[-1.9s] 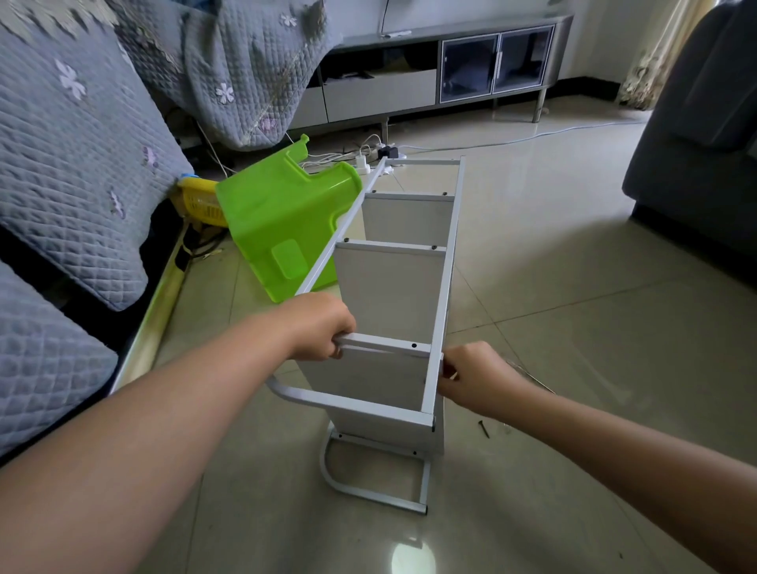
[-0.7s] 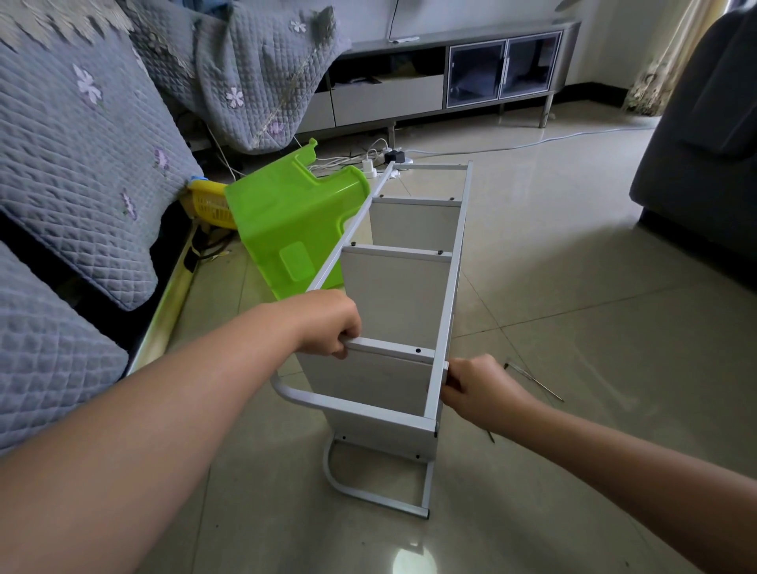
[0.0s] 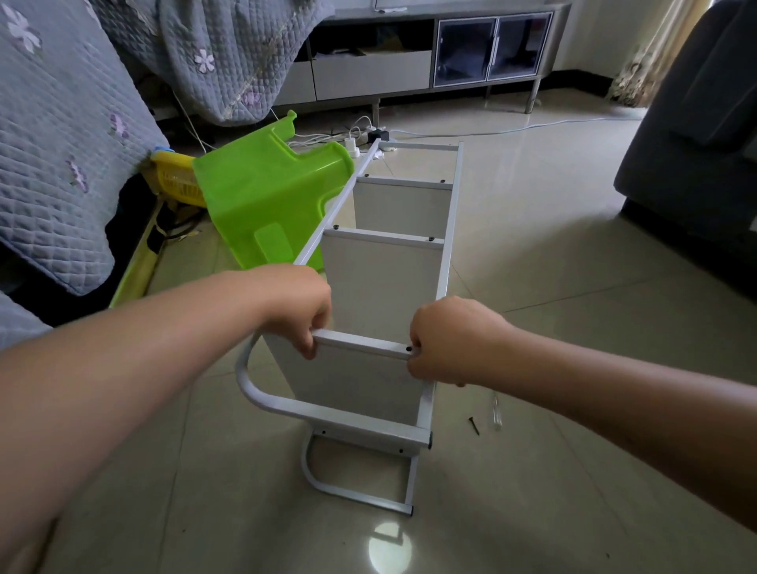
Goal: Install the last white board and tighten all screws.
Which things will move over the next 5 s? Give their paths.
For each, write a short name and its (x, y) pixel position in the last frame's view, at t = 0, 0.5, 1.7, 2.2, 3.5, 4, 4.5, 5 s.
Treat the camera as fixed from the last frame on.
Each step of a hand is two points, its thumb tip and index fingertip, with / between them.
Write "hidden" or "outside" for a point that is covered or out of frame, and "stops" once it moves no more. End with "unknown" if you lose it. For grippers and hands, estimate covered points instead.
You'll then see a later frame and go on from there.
white metal shelf rack: (369, 302) (372, 293) (373, 282) (377, 282) (376, 282) (370, 289) stops
black screw: (473, 425) (473, 425) (473, 425) (473, 425) (473, 425) (473, 425) (462, 405) (415, 342)
left hand: (319, 350)/(306, 332) (286, 336)/(279, 332) (403, 329)/(401, 332) (421, 348)/(411, 350) (405, 352)/(399, 356) (419, 341)/(415, 337) (408, 346)/(407, 331) (373, 349)/(361, 348)
right hand: (417, 352)/(436, 357) (416, 349)/(440, 348) (491, 363)/(476, 359) (435, 382)/(413, 355) (439, 386)/(410, 341) (483, 420)/(485, 421) (470, 406)/(465, 400) (411, 329)/(406, 322)

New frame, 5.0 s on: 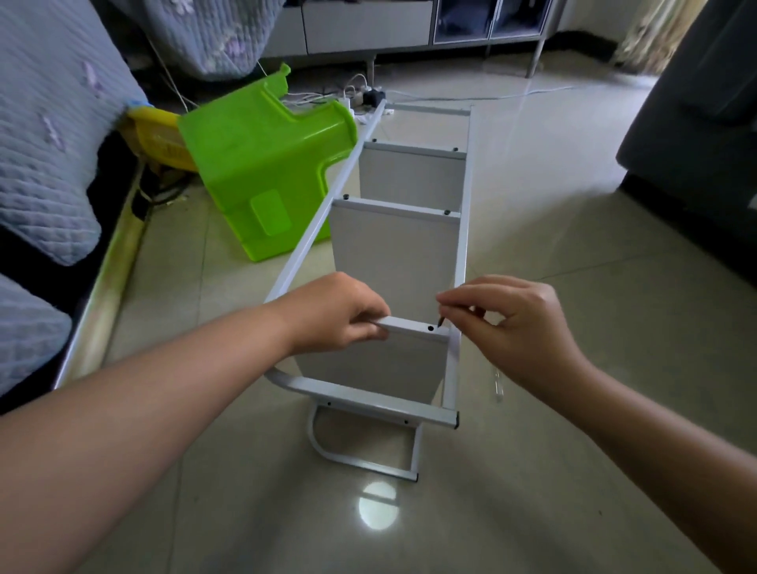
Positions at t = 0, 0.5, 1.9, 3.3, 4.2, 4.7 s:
clear-handled screwdriver: (498, 381) (498, 381) (498, 381) (516, 323) (476, 285) (462, 288)
left hand: (394, 325)/(378, 323) (391, 326)/(370, 324) (383, 334)/(367, 329) (420, 292)/(406, 268) (408, 285)/(404, 235) (404, 290)/(402, 242)
right hand: (439, 306)/(433, 298) (426, 328)/(425, 332) (407, 324)/(415, 320) (524, 313)/(525, 314) (498, 236)/(485, 251) (460, 271)/(468, 282)

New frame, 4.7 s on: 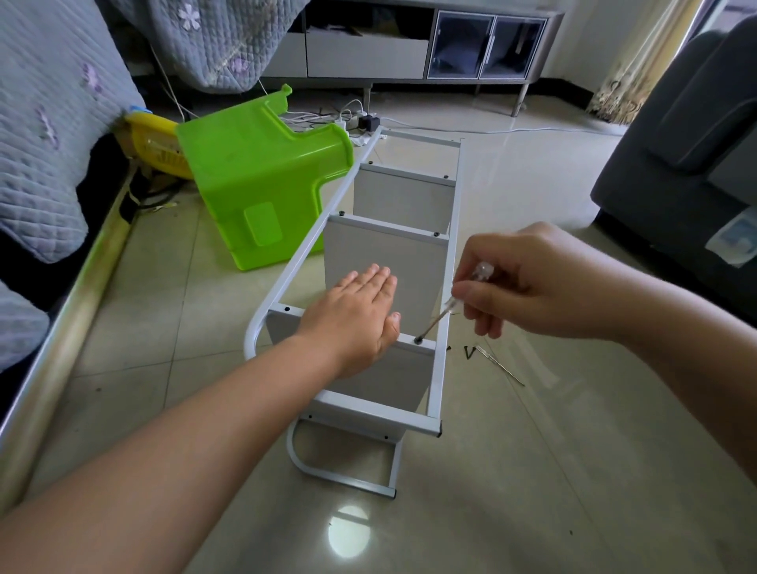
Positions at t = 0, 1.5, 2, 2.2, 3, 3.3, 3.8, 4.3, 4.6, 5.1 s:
clear-handled screwdriver: (452, 304) (436, 301) (443, 308) (441, 309) (458, 310) (507, 309) (476, 437) (465, 429) stops
black screw: (473, 352) (473, 352) (473, 352) (473, 352) (473, 352) (473, 352) (473, 352) (469, 355) (466, 357) (467, 271)
left hand: (393, 306)/(393, 260) (373, 294)/(371, 262) (373, 299)/(372, 267) (373, 299)/(372, 269) (375, 299)/(369, 273) (416, 300)/(411, 256) (446, 255)/(433, 222) (449, 256)/(433, 222) (450, 254)/(433, 223) (375, 273)/(367, 264)
right hand: (449, 289)/(456, 299) (407, 261)/(479, 268) (427, 305)/(433, 296) (412, 285)/(479, 276) (445, 253)/(503, 278) (546, 293)/(563, 320) (498, 414)/(500, 417) (477, 363)/(474, 356) (477, 368)/(474, 363) (474, 279)/(467, 281)

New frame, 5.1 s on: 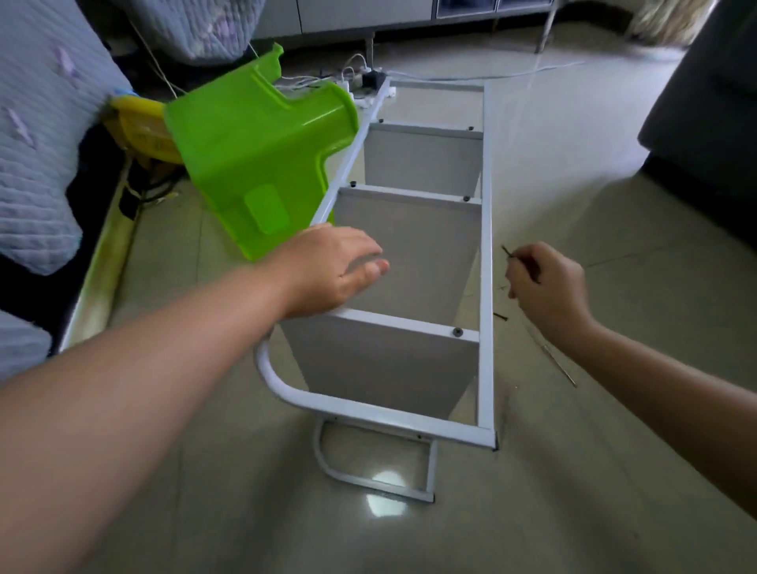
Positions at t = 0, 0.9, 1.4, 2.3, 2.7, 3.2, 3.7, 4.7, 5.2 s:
clear-handled screwdriver: (506, 408) (506, 408) (506, 408) (506, 408) (506, 408) (508, 415) (525, 344) (317, 278) (324, 269)
black screw: (507, 252) (269, 311) hidden hidden hidden (312, 348) (312, 348) (225, 364) (224, 362)
left hand: (392, 269)/(382, 251) (273, 307)/(287, 260) (257, 313)/(279, 349) (249, 317)/(271, 346) (287, 309)/(296, 268) (474, 325)/(483, 262) (447, 303)/(421, 287) (264, 314)/(275, 272) (266, 310)/(275, 267)
right hand: (513, 258)/(504, 261) (295, 272)/(298, 281) (294, 284)/(313, 303) (263, 306)/(309, 300) (474, 262)/(490, 288) (518, 423)/(503, 399) (546, 357)/(539, 360) (284, 265)/(310, 257) (293, 254)/(318, 255)

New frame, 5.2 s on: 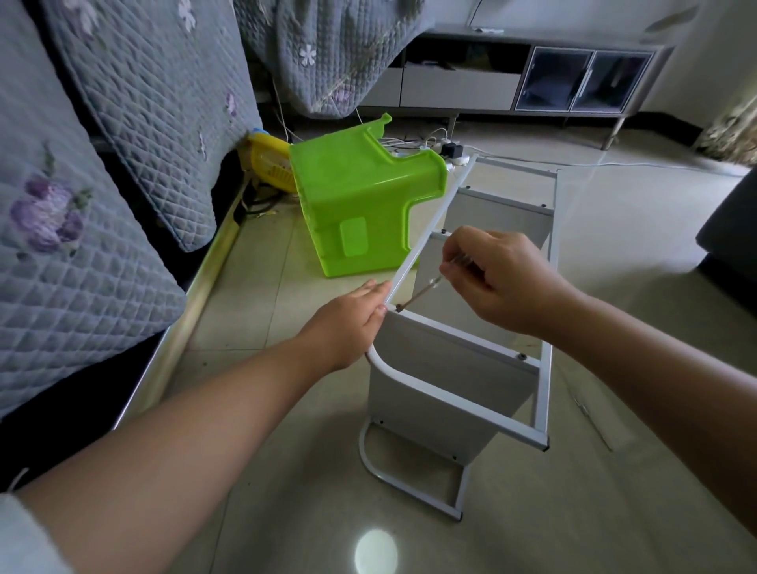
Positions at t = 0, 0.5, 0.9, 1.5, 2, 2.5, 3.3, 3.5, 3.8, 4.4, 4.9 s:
clear-handled screwdriver: (438, 278) (422, 274) (409, 276) (415, 257) (415, 262) (413, 261) (419, 249) (417, 253) (420, 267) (407, 275) (425, 270)
right hand: (442, 257)/(447, 264) (422, 242)/(423, 239) (380, 234)/(409, 235) (425, 227)/(421, 232) (423, 237)/(424, 240) (417, 236)/(415, 238) (433, 221)/(419, 222) (429, 228)/(413, 225) (400, 239)/(426, 233) (377, 235)/(430, 247) (423, 251)/(428, 249)

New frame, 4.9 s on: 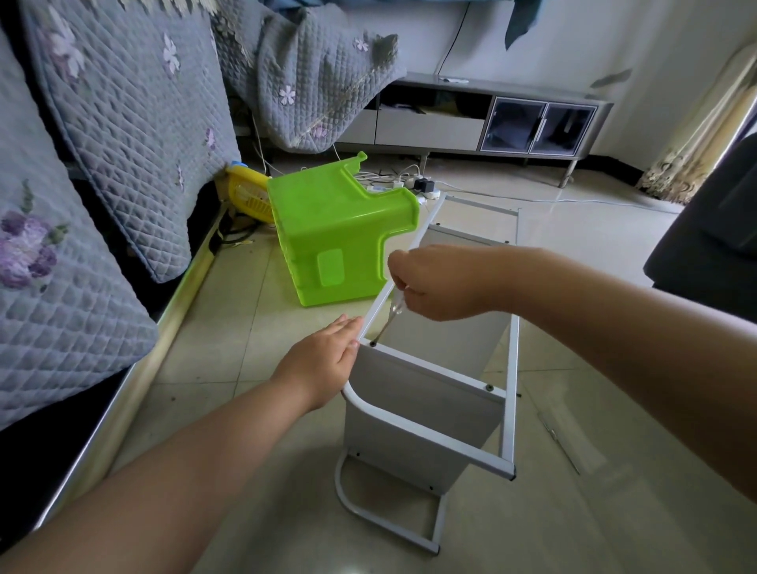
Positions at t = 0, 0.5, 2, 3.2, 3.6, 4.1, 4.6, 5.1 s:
clear-handled screwdriver: (397, 308) (394, 309) (525, 274) (424, 242) stops
black screw: (373, 343) (372, 344) (367, 358) stops
left hand: (352, 334)/(363, 306) (352, 335)/(362, 308) (420, 301)/(409, 265) (389, 281)/(398, 260) stops
right hand: (396, 288)/(401, 286) (398, 281)/(404, 288) (545, 238)/(543, 249) (420, 220)/(419, 223) (420, 208)/(423, 216) (430, 215)/(431, 224) (435, 214)/(433, 219) (424, 213)/(429, 218)

